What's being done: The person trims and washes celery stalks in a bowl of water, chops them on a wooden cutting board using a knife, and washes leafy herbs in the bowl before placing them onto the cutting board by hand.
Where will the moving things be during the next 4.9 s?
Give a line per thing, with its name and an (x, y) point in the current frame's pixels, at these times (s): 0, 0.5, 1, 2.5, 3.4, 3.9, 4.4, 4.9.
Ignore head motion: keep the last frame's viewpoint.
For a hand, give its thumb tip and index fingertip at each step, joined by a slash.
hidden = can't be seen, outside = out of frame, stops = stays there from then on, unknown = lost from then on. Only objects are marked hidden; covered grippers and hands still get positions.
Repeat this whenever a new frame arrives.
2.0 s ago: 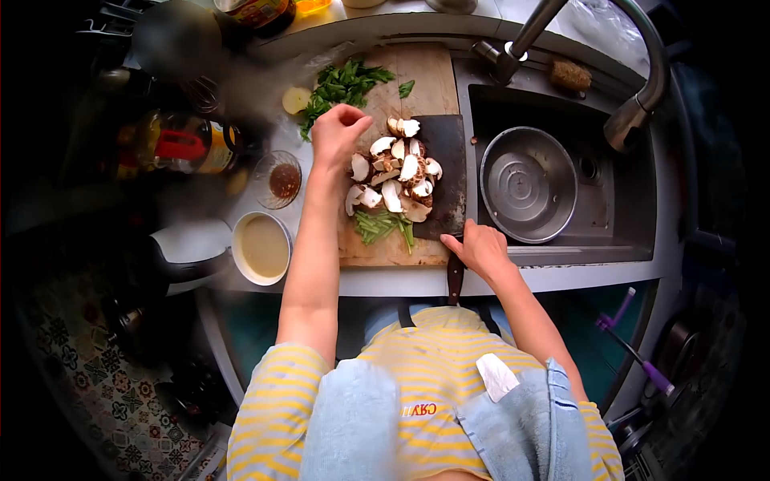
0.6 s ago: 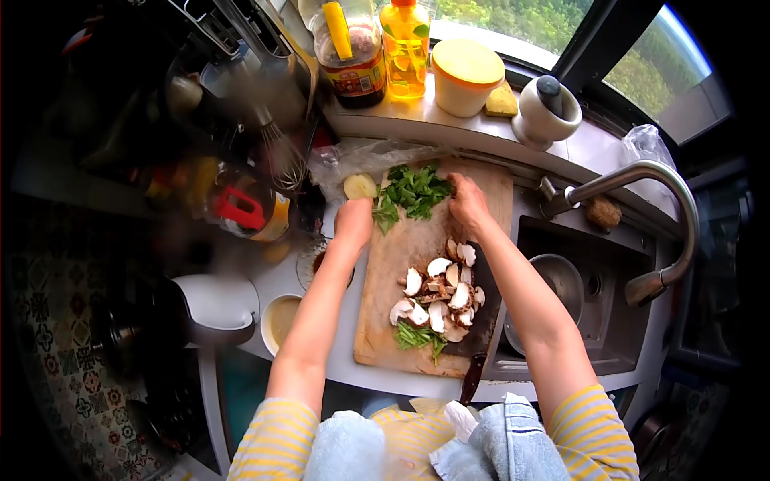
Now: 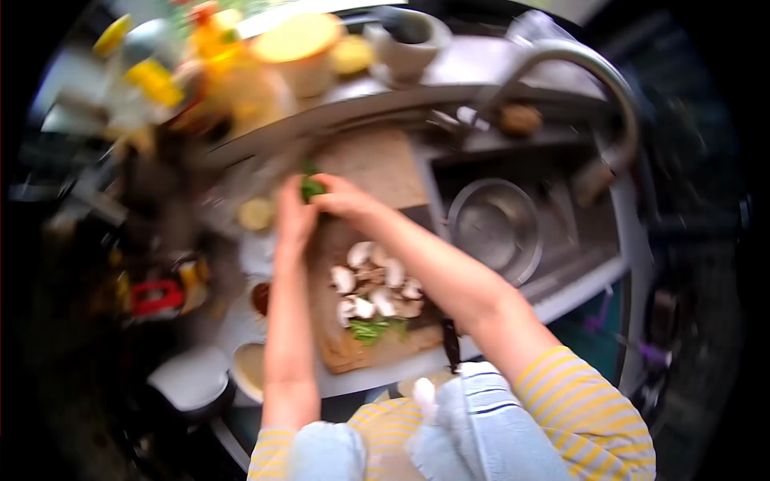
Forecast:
bunch of green leafy herbs: (312, 186) (462, 188) (497, 244) (477, 251) (487, 257) (497, 257) stops
left hand: (319, 196)/(311, 178) (470, 214)/(464, 194) (514, 218)/(509, 211) (373, 153)/(364, 135) (463, 187)/(457, 178) (477, 241)/(477, 237) (490, 254)/(484, 246) (488, 265)/(484, 260)
right hand: (306, 201)/(302, 185) (464, 182)/(448, 186) (493, 231)/(493, 229) (485, 248)/(477, 237) (488, 250)/(485, 239) (488, 254)/(485, 245) (500, 264)/(491, 249) (497, 251)/(495, 245)

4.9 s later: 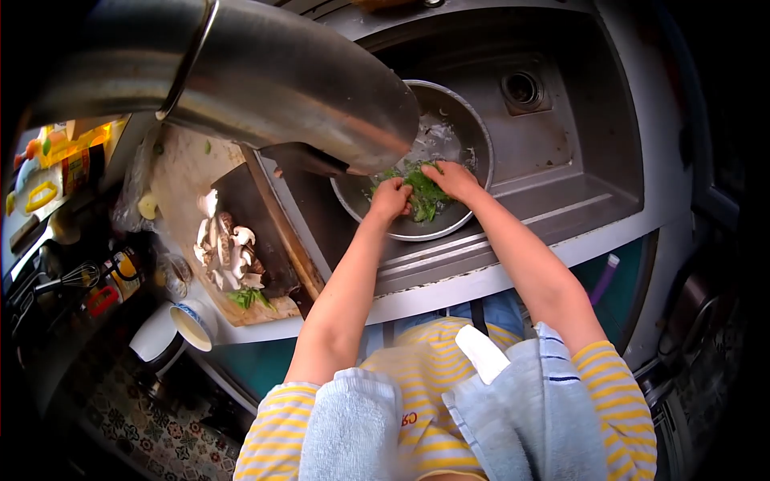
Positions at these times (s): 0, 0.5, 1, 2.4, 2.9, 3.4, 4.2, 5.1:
bunch of green leafy herbs: (420, 192) (411, 185) (427, 192) (429, 187) (431, 185) (473, 188) (470, 193) (457, 190)
left hand: (415, 197)/(414, 189) (417, 186)/(416, 185) (408, 191)/(403, 181) (440, 210)/(436, 186) (450, 216)/(461, 201) (377, 181)/(374, 156) (402, 173)/(390, 156) (465, 229)/(481, 203)
right hand: (426, 178)/(426, 168) (420, 184)/(419, 180) (430, 167)/(420, 146) (420, 171)/(414, 184) (441, 165)/(421, 182) (477, 161)/(466, 168) (470, 166)/(462, 173) (467, 161)/(449, 170)

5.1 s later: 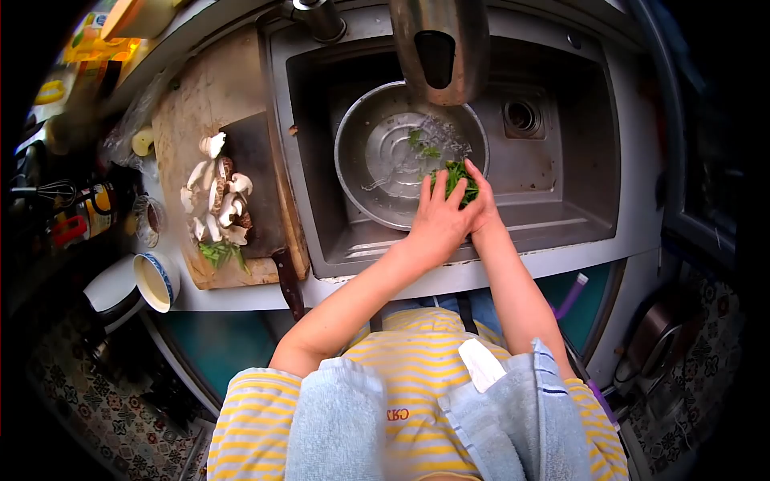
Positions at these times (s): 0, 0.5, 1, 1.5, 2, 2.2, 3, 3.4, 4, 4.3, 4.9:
bunch of green leafy herbs: (457, 183) (478, 193) (499, 202) (496, 200) (466, 178) (462, 181) (499, 199) (508, 207) (510, 209) (502, 201) (463, 181)
left hand: (460, 217)/(480, 194) (408, 140)/(405, 121) (414, 153)/(418, 144) (452, 200)/(449, 192) (481, 202)/(493, 183) (479, 215)/(495, 192) (401, 177)/(402, 166) (429, 202)/(428, 198) (456, 121)/(454, 118) (465, 151)/(470, 146) (480, 194)/(468, 144)
right hand: (468, 161)/(451, 166) (486, 168)/(473, 168) (510, 178)/(498, 179) (507, 175)/(495, 176) (477, 160)/(464, 163) (478, 163)/(462, 166) (514, 175)/(502, 175) (523, 182)/(511, 182) (527, 181)/(516, 183) (521, 172)/(507, 175) (500, 143)/(461, 136)

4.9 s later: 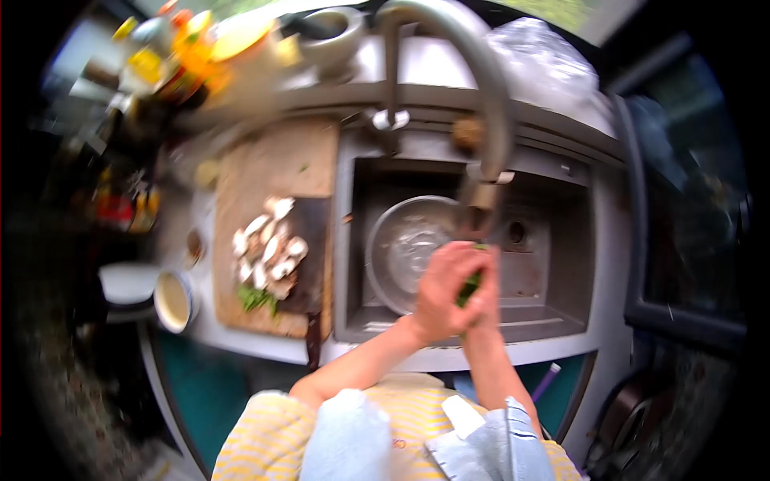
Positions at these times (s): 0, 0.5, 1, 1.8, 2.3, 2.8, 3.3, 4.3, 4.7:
bunch of green leafy herbs: (470, 283) (470, 281) (397, 251) (243, 208) (253, 204) (253, 204) (252, 197) (237, 211) (243, 224)
left hand: (483, 290)/(481, 260) (470, 276)/(464, 259) (374, 246)/(362, 226) (209, 198)/(216, 195) (204, 179)/(208, 172) (216, 159)/(218, 152) (230, 182)/(237, 173) (226, 211)/(229, 203) (240, 205)/(240, 196)
right hand: (498, 259)/(475, 252) (473, 251)/(444, 253) (387, 224)/(365, 228) (210, 203)/(220, 192) (225, 208)/(214, 202) (231, 186)/(224, 174) (236, 165)/(240, 167) (207, 168)/(216, 168) (209, 163)/(212, 164)

